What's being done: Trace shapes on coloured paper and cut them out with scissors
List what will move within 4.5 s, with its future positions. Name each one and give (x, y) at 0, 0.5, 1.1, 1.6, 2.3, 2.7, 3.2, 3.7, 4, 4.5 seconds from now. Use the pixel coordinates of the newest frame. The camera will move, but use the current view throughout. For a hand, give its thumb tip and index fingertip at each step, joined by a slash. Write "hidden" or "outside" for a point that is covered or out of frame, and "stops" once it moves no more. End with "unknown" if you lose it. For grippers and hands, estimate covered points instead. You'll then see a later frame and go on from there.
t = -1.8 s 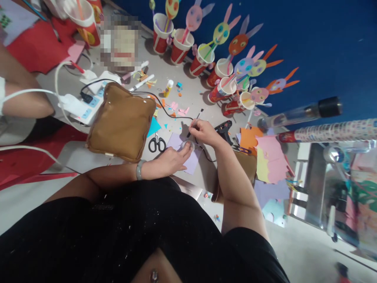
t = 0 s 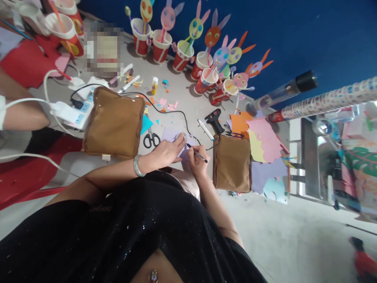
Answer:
black and clear pen: (197, 153) (189, 160) (188, 162) (184, 163) (181, 161) (179, 161) (181, 162) (186, 161) (189, 160) (193, 158)
left hand: (181, 157)/(185, 139) (177, 155)/(185, 140) (177, 153)/(185, 139) (175, 149)/(184, 139) (172, 150)/(185, 138) (171, 149)/(184, 138) (172, 152)/(184, 139) (175, 157)/(183, 142) stops
right hand: (191, 148)/(190, 149) (184, 154)/(183, 155) (183, 155)/(180, 156) (180, 157)/(177, 151) (180, 157)/(174, 149) (178, 156)/(172, 151) (179, 157)/(174, 150) (182, 158)/(179, 150) (185, 159)/(182, 152) (190, 158)/(187, 151)

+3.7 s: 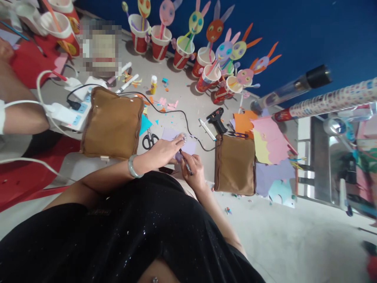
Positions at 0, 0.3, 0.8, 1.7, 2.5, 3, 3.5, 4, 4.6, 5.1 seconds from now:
black and clear pen: (186, 163) (189, 162) (193, 159) (194, 162) (196, 141) (192, 163) (190, 162) (191, 160) (196, 155) (198, 148)
small white tape roll: (181, 138) (181, 138) (182, 138) (181, 138) (183, 141) (178, 167) (176, 166) (177, 165) (182, 158) (184, 151)
left hand: (175, 158)/(183, 143) (175, 159)/(183, 143) (174, 159)/(184, 142) (174, 160)/(183, 142) (177, 159)/(182, 156) (176, 176)/(180, 159) (174, 174)/(177, 160) (176, 172)/(179, 159) (176, 165)/(176, 154) (174, 163)/(175, 154)
right hand: (182, 160)/(179, 152) (185, 161)/(182, 153) (190, 160)/(187, 153) (190, 162)/(187, 155) (184, 147)/(187, 137) (177, 174)/(183, 160) (175, 174)/(181, 158) (176, 172)/(181, 157) (182, 165)/(187, 152) (183, 157)/(188, 144)

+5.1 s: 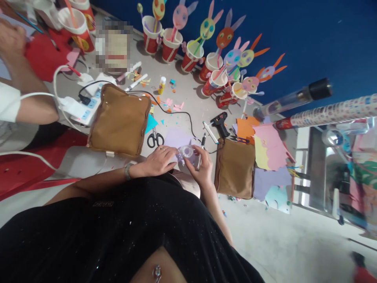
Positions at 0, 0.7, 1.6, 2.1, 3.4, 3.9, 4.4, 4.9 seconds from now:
black and clear pen: (201, 149) (201, 138) stops
small white tape roll: (187, 152) (187, 139) stops
left hand: (177, 162)/(178, 153) (178, 162)/(177, 158) (178, 161)/(177, 158) (178, 161)/(177, 158) (177, 161)/(177, 158) (179, 134)/(180, 137) (187, 137)/(188, 135) (187, 137)/(191, 132)
right hand: (186, 157)/(192, 145) (185, 144)/(192, 133) (184, 144)/(192, 131) (186, 146)/(193, 132) (186, 146)/(193, 132) (185, 146)/(193, 132) (185, 145)/(194, 131) (185, 145)/(197, 130)

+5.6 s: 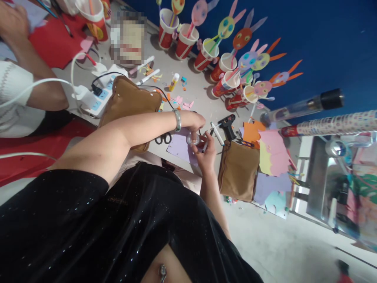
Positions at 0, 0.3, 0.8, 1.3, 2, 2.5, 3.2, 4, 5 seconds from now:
black and clear pen: (209, 138) (209, 152) (186, 152) (187, 149) (187, 154) (195, 161) (209, 144) (228, 115) (215, 165)
small white tape roll: (193, 140) (192, 141) (192, 141) (192, 140) (192, 140) (192, 139) (194, 140) (213, 118) (211, 117)
left hand: (193, 142)/(196, 133) (192, 141)/(195, 132) (192, 142)/(194, 132) (193, 142)/(195, 132) (192, 143)/(195, 133) (191, 143)/(194, 132) (193, 140)/(193, 132) (186, 162)/(183, 159) (185, 165)/(187, 160)
right hand: (191, 145)/(204, 131) (202, 151)/(207, 137) (186, 151)/(181, 144) (185, 149)/(180, 143) (187, 153)/(182, 150) (192, 160)/(189, 154) (191, 146)/(200, 136) (211, 121)/(216, 113) (208, 160)/(207, 157)

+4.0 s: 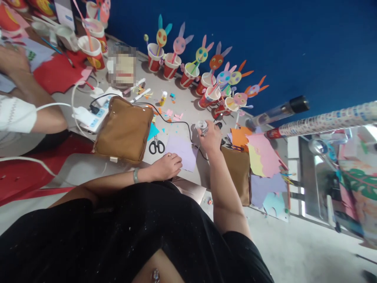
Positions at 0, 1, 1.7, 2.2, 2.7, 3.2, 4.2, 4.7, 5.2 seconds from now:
black and clear pen: (214, 123) (208, 170) (232, 144) (230, 136) (216, 112) (219, 111) (205, 159) (200, 156) (201, 156)
small red cap: hidden hidden hidden hidden hidden hidden (198, 160) (190, 155) (191, 155)
right hand: (200, 130)/(204, 122) (201, 166)/(200, 163) (218, 147)/(221, 142) (216, 138)/(220, 134) (216, 119)/(212, 121) (220, 117)/(214, 118) (193, 160)/(194, 158) (189, 156)/(188, 154) (190, 158)/(191, 152)

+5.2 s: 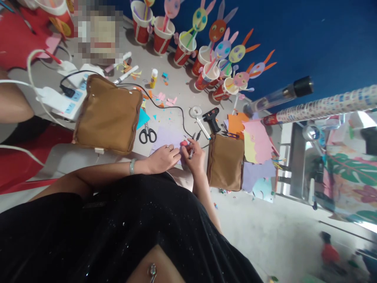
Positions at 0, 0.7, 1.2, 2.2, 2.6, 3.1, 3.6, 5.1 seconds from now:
black and clear pen: (195, 145) (194, 144) (194, 144) (197, 146) (198, 144) (198, 145) (214, 147) (191, 129)
left hand: (176, 157)/(174, 158) (176, 158)/(174, 158) (177, 157)/(180, 155) (177, 159)/(179, 156) (178, 158)/(182, 155) (177, 158)/(179, 156) stops
right hand: (183, 146)/(185, 140) (183, 144)/(183, 142) (182, 144)/(183, 143) (184, 147)/(187, 141) (184, 147)/(189, 140) (183, 147)/(189, 140) (207, 145)/(208, 137) (186, 132)/(186, 134)

